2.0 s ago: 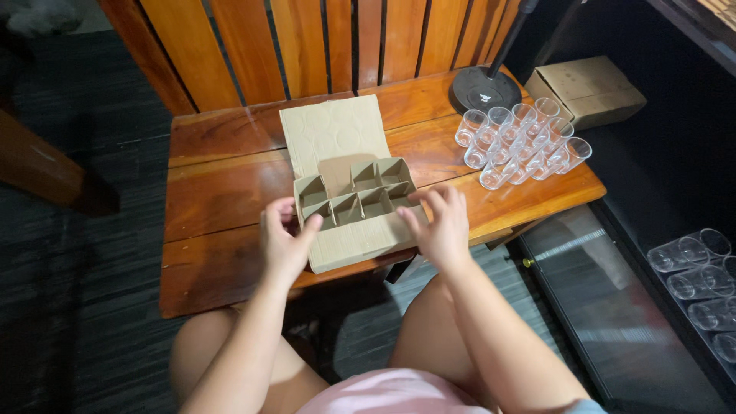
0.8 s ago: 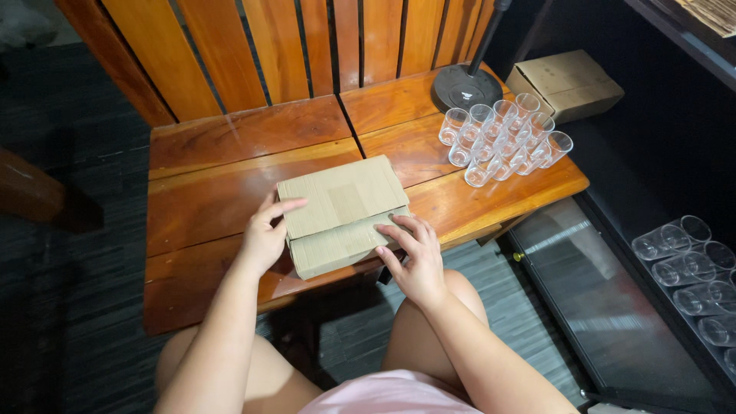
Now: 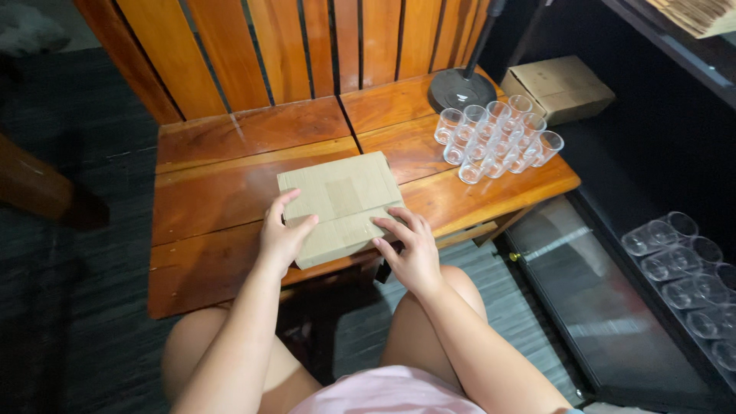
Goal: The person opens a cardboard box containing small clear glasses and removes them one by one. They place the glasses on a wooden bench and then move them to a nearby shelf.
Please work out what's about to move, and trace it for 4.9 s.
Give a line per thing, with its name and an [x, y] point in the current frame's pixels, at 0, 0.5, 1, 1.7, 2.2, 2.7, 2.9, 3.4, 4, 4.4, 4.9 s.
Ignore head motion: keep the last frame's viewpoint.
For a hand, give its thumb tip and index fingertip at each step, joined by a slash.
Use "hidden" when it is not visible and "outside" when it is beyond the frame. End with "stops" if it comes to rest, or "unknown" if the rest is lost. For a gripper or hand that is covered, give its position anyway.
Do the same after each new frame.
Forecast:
cardboard box with dividers and taped lid: [340, 208] [354, 210] [358, 215] [352, 217] [341, 226] [393, 194] [451, 168] [543, 96] [571, 59] [573, 56] [572, 63]
left hand: [318, 217]/[298, 191] [333, 223]/[309, 199] [332, 224]/[308, 200] [315, 228]/[302, 214] [301, 256]/[293, 241] [355, 242]/[341, 223] [402, 210]/[391, 191] [488, 123]/[477, 101] [521, 66]/[512, 52] [534, 57]/[528, 43] [539, 60]/[532, 51]
right hand: [374, 239]/[376, 220] [396, 236]/[396, 220] [398, 280]/[399, 263] [336, 303]/[345, 283] [340, 310]/[355, 287] [408, 297]/[421, 265] [451, 274]/[469, 242] [519, 189]/[547, 164] [549, 126]/[560, 109] [558, 108]/[567, 98] [566, 106]/[570, 98]

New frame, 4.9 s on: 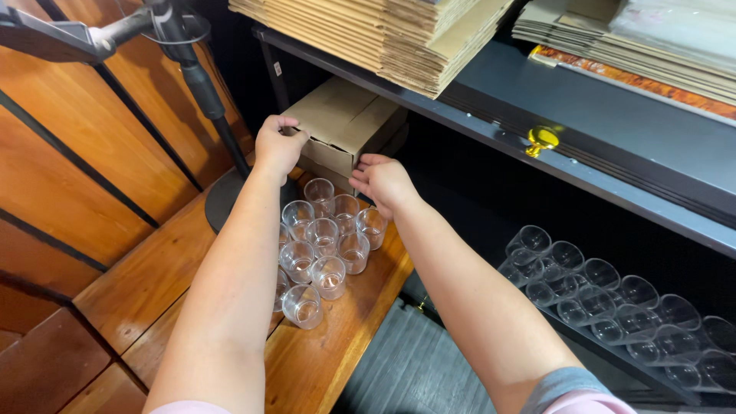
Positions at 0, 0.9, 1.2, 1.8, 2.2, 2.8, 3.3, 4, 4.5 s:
left hand: [307, 134]/[295, 124] [323, 190]/[311, 175] [366, 306]/[356, 287] outside outside outside outside outside outside
right hand: [363, 175]/[365, 158] [390, 197]/[392, 179] [414, 314]/[408, 297] outside outside outside outside outside outside

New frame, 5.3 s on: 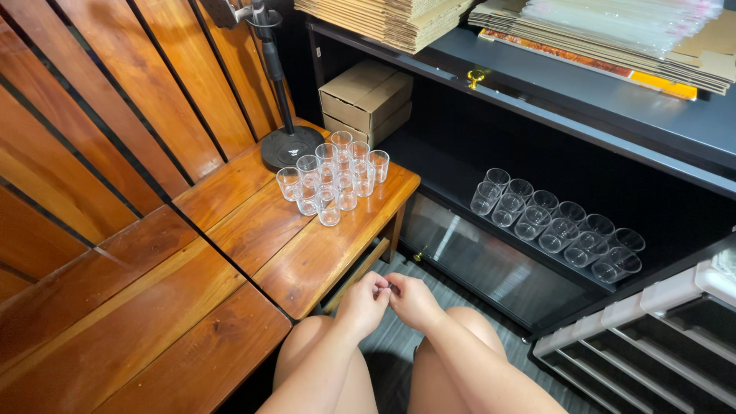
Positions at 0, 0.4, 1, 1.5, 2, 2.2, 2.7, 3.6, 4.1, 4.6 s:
small clear glass: [329, 209] [329, 209] [329, 209] [326, 205] [345, 185] [384, 137] [470, 28] [470, 14] stops
left hand: [387, 291]/[385, 288] [388, 290]/[385, 287] [325, 229]/[316, 221] [326, 224]/[313, 209] [350, 213]/[329, 192] [385, 170]/[366, 139] [465, 61]/[454, 23] [468, 36]/[461, 19] [476, 39]/[468, 29] [457, 131]/[451, 105]
right hand: [385, 290]/[382, 288] [384, 289]/[380, 286] [343, 232]/[349, 216] [328, 225]/[341, 205] [349, 203]/[360, 187] [386, 153]/[400, 136] [478, 55]/[487, 34] [490, 34]/[486, 15] [478, 32]/[483, 15] [466, 106]/[463, 82]

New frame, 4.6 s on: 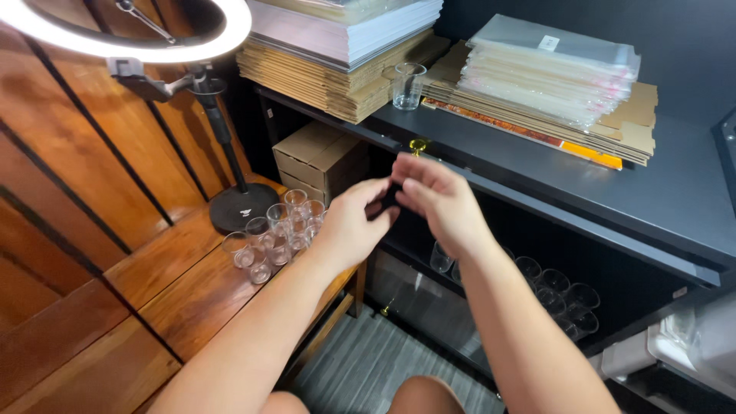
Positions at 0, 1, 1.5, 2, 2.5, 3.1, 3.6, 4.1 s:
left hand: [397, 209]/[390, 181] [347, 357]/[348, 345] [347, 361]/[348, 354] [350, 363]/[349, 358] stops
right hand: [404, 185]/[401, 159] [349, 359]/[346, 348] [346, 352]/[344, 352] [351, 358]/[346, 355] stops

